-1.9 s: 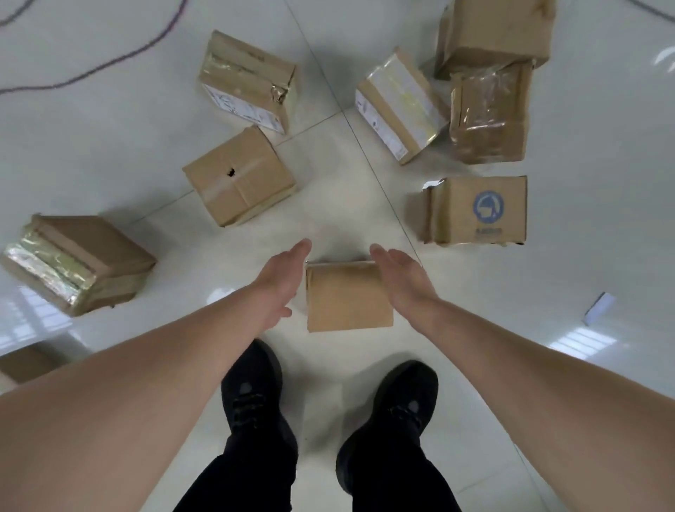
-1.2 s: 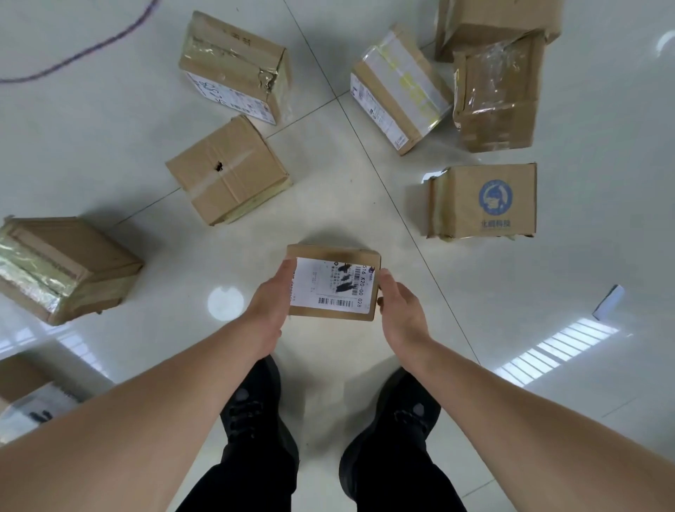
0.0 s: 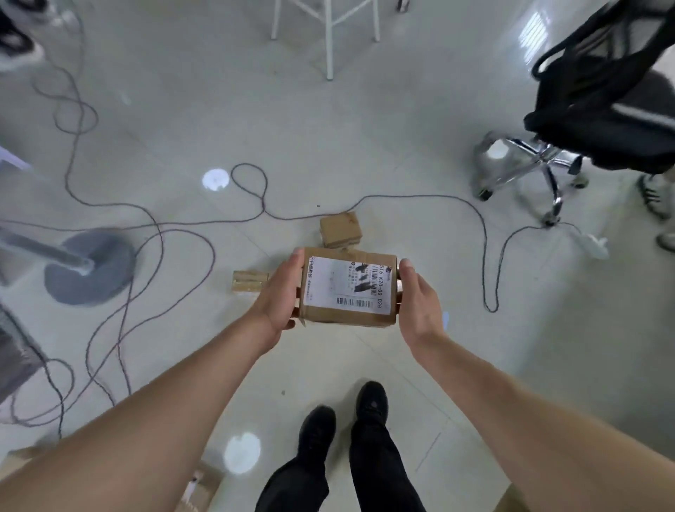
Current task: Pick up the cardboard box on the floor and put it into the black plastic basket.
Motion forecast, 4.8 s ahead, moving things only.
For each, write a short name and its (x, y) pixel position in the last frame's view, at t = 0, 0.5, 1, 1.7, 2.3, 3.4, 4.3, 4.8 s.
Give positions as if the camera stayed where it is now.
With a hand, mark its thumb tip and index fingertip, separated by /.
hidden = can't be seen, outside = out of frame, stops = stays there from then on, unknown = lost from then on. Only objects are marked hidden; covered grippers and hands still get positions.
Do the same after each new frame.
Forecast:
small cardboard box with black-marked label: (349, 287) outside hidden hidden hidden outside outside outside
left hand: (300, 247)/(325, 270) (614, 209)/(576, 251) unknown
right hand: (408, 260)/(379, 278) outside unknown

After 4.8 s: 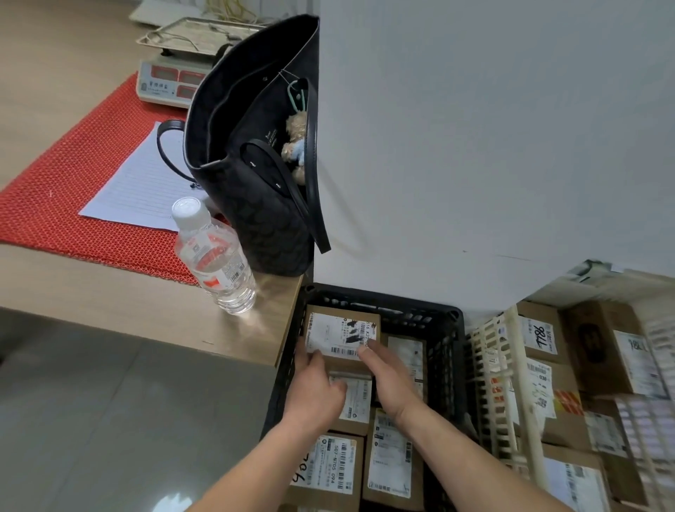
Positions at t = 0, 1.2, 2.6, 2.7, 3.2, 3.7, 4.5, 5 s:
left hand: (339, 379)/(331, 340) outside unknown
right hand: (356, 338)/(359, 334) outside/(376, 430) unknown

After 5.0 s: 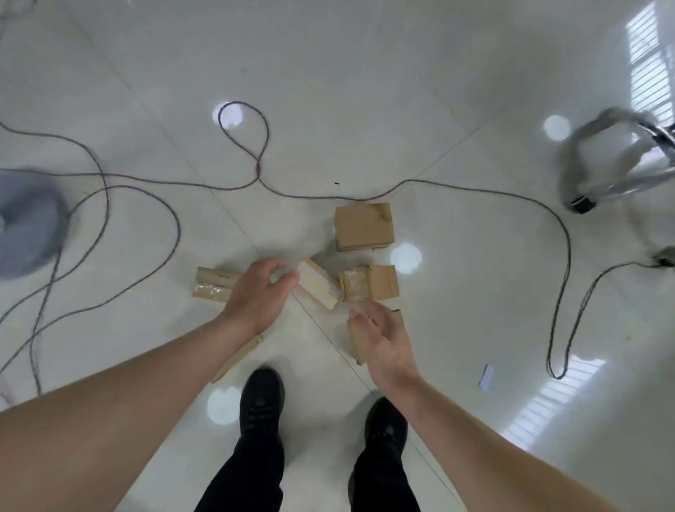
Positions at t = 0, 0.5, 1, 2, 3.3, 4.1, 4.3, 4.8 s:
small cardboard box with white and yellow tape: (317, 283) (317, 284) (294, 315) (392, 243) hidden hidden hidden hidden
left hand: (300, 268)/(291, 262) (306, 270)/(303, 265) (283, 282)/(280, 293) (367, 158)/(365, 213) unknown
right hand: (350, 306)/(352, 296) (320, 295)/(328, 291) (321, 306)/(328, 305) (539, 178)/(484, 209) unknown

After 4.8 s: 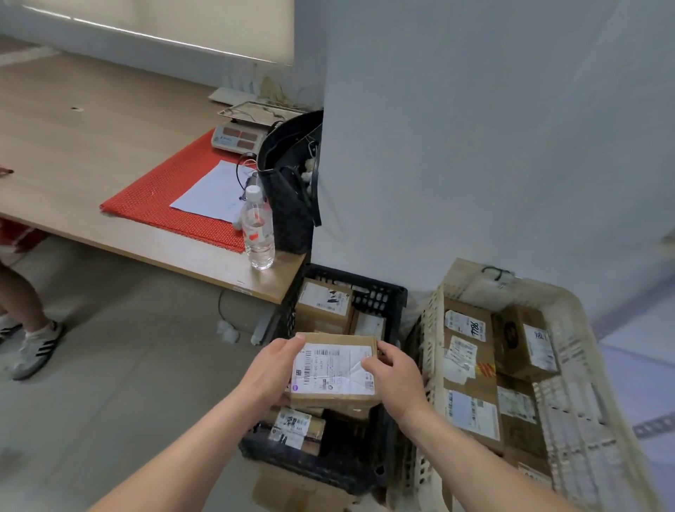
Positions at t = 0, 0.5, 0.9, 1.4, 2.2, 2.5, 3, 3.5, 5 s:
small cardboard box with white and yellow tape: (334, 371) (338, 347) (345, 348) (359, 349) (370, 324) (370, 315) (367, 338) (367, 338) hidden
left hand: (302, 331)/(306, 348) (319, 327)/(321, 333) (327, 329)/(326, 338) (342, 339)/(348, 347) (359, 326)/(360, 336) (351, 317)/(354, 324) (311, 267)/(308, 270) (229, 278)/(219, 269) unknown
right hand: (364, 362)/(354, 349) (356, 333)/(354, 324) (355, 318)/(356, 313) (355, 311)/(356, 303) (363, 325)/(355, 308) (359, 317)/(357, 302) (331, 269)/(330, 264) (256, 268)/(263, 254) unknown

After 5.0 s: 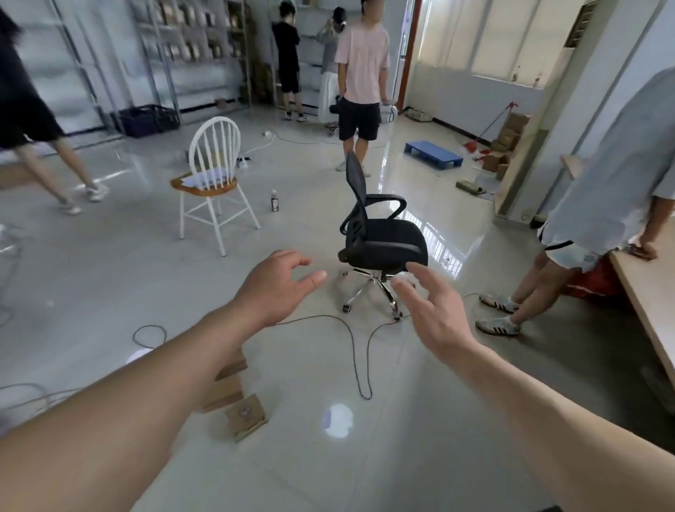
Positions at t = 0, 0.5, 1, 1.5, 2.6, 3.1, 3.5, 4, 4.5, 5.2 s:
stained brown cardboard box with white label: (232, 364) (232, 364) (232, 364) (232, 364) (232, 364) (232, 364) (230, 364) (222, 371) (219, 368) (208, 285)
left hand: (322, 272)/(309, 259) (117, 293)/(118, 280) (8, 306)/(14, 299) (68, 269)/(67, 271) (155, 279)/(155, 287) (188, 322)/(187, 329) (207, 342)/(203, 351) (195, 354)/(201, 367) (196, 343)/(206, 352) (178, 248)/(189, 262)
right hand: (394, 276)/(406, 260) (208, 280)/(233, 260) (96, 283)/(128, 265) (142, 248)/(162, 241) (193, 264)/(206, 265) (216, 313)/(225, 314) (223, 336)/(236, 337) (230, 343)/(230, 357) (222, 333)/(219, 346) (219, 247)/(221, 262)

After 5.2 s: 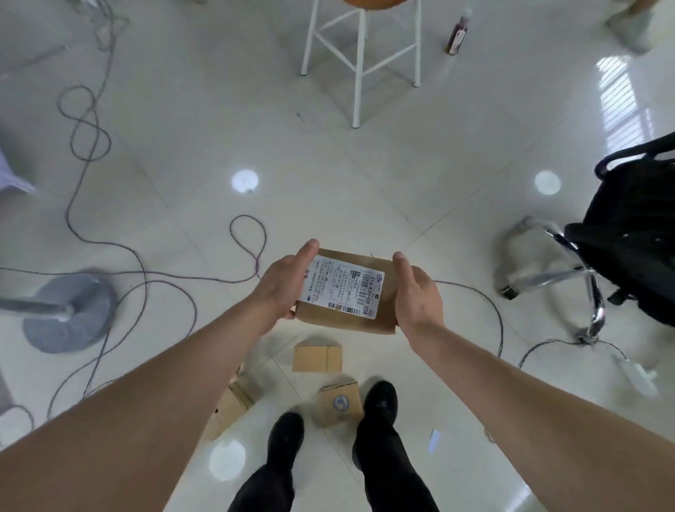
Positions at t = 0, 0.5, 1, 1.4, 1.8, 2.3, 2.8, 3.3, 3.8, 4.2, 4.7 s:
stained brown cardboard box with white label: (348, 291) (427, 390) outside hidden hidden hidden hidden hidden hidden hidden hidden
left hand: (313, 240)/(328, 271) (405, 287)/(408, 345) outside unknown
right hand: (401, 253)/(390, 271) (587, 379)/(526, 368) unknown

